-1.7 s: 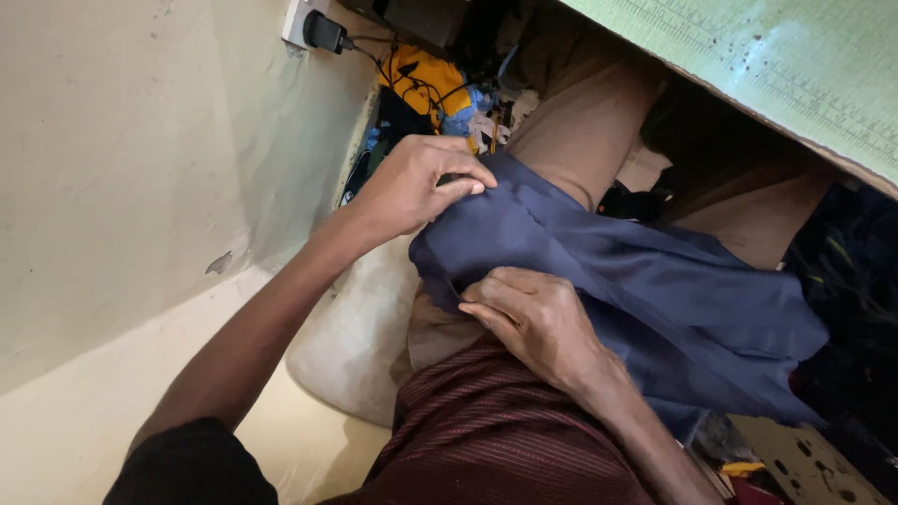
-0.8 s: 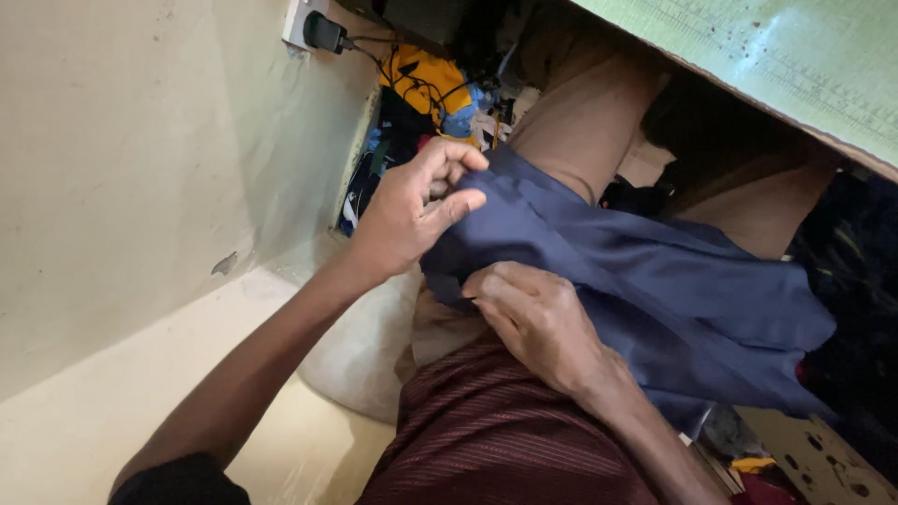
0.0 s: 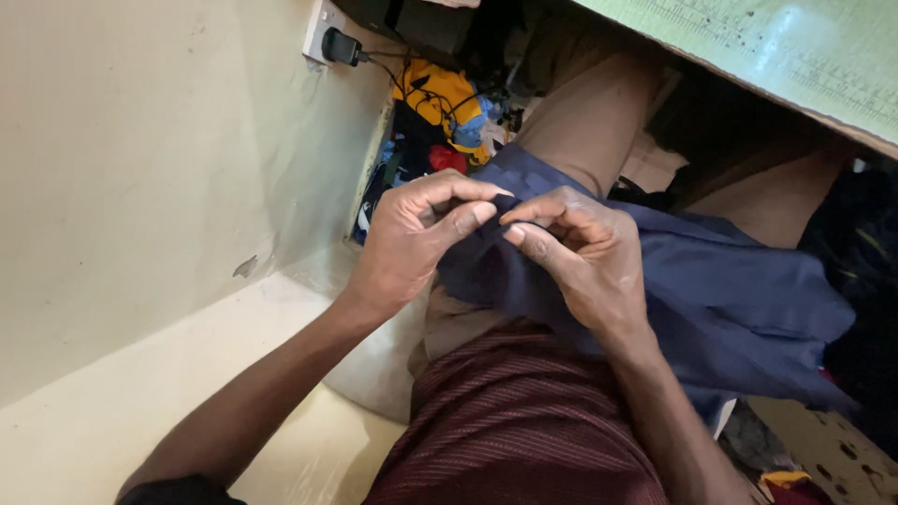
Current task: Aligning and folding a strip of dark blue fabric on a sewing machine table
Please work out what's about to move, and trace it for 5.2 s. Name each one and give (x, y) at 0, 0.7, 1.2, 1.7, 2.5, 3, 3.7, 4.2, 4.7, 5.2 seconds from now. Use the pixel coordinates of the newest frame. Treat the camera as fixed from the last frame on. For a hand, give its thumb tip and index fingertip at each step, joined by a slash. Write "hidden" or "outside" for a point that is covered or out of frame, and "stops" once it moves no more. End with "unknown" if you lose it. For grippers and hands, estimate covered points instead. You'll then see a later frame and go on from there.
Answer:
dark blue fabric strip: (659, 325) (674, 334) (624, 340) (611, 292) (629, 283) (677, 104) (710, 95) (691, 106) (744, 83) outside
left hand: (497, 202)/(505, 190) (517, 220)/(520, 205) (499, 283)/(496, 269) (494, 178)/(453, 148) (469, 116)/(436, 92) outside outside outside outside (651, 146)/(629, 138)
right hand: (502, 225)/(506, 208) (527, 231)/(533, 221) (659, 387)/(710, 384) (716, 363)/(735, 364) (719, 361)/(739, 352) (607, 283)/(644, 322) (625, 252)/(623, 273) (600, 260)/(594, 257) (613, 240)/(638, 272) (673, 158)/(677, 177)

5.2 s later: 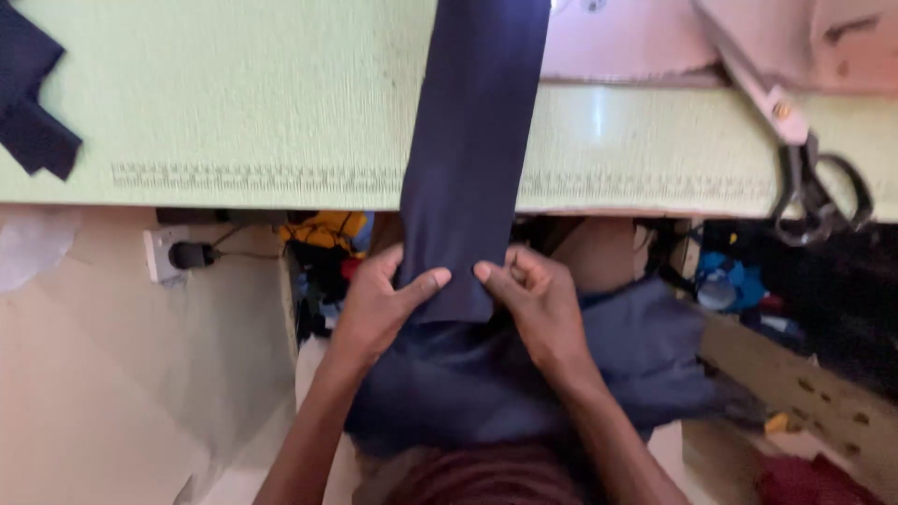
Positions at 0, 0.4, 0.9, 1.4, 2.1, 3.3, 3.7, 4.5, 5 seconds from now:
dark blue fabric strip: (477, 105) (477, 156) (481, 149) (487, 60) (488, 46) outside hidden hidden hidden
dark blue fabric strip: hidden hidden hidden hidden (519, 381) (519, 381) (519, 381) (519, 381) (537, 389)
left hand: (456, 271)/(441, 264) (455, 276)/(437, 287) (422, 248)/(411, 224) (515, 138)/(566, 113) (504, 195)/(516, 175) (509, 23)/outside (311, 345)/(329, 335) (310, 378)/(317, 360) (350, 359)/(351, 345)
right hand: (482, 269)/(493, 283) (485, 304)/(494, 305) (493, 305)/(499, 303) (492, 299)/(515, 312) (547, 207)/(567, 178) (582, 82)/(571, 60) (443, 361)/(437, 357) (368, 374)/(366, 369) (386, 414)/(374, 414)

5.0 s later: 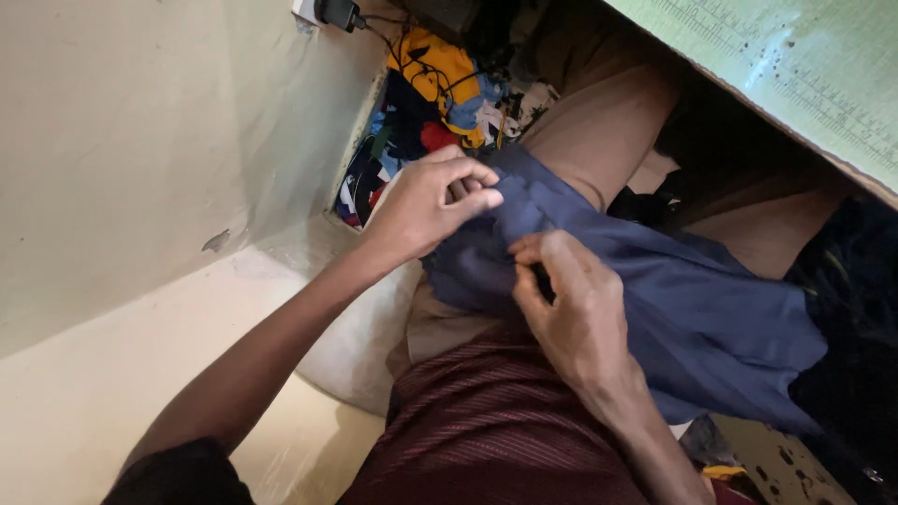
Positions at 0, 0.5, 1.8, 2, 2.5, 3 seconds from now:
dark blue fabric strip: (645, 323) (640, 318) (660, 343) (666, 350) (597, 319) (602, 335)
left hand: (493, 193)/(495, 181) (498, 180)/(503, 166) (498, 214)/(509, 205) (508, 221)/(519, 210) (506, 237)/(511, 234) (505, 294)/(501, 284)
right hand: (516, 261)/(512, 253) (487, 265)/(497, 262) (511, 223)/(525, 213) (521, 226)/(534, 219) (616, 352)/(634, 326) (669, 358)/(674, 341)

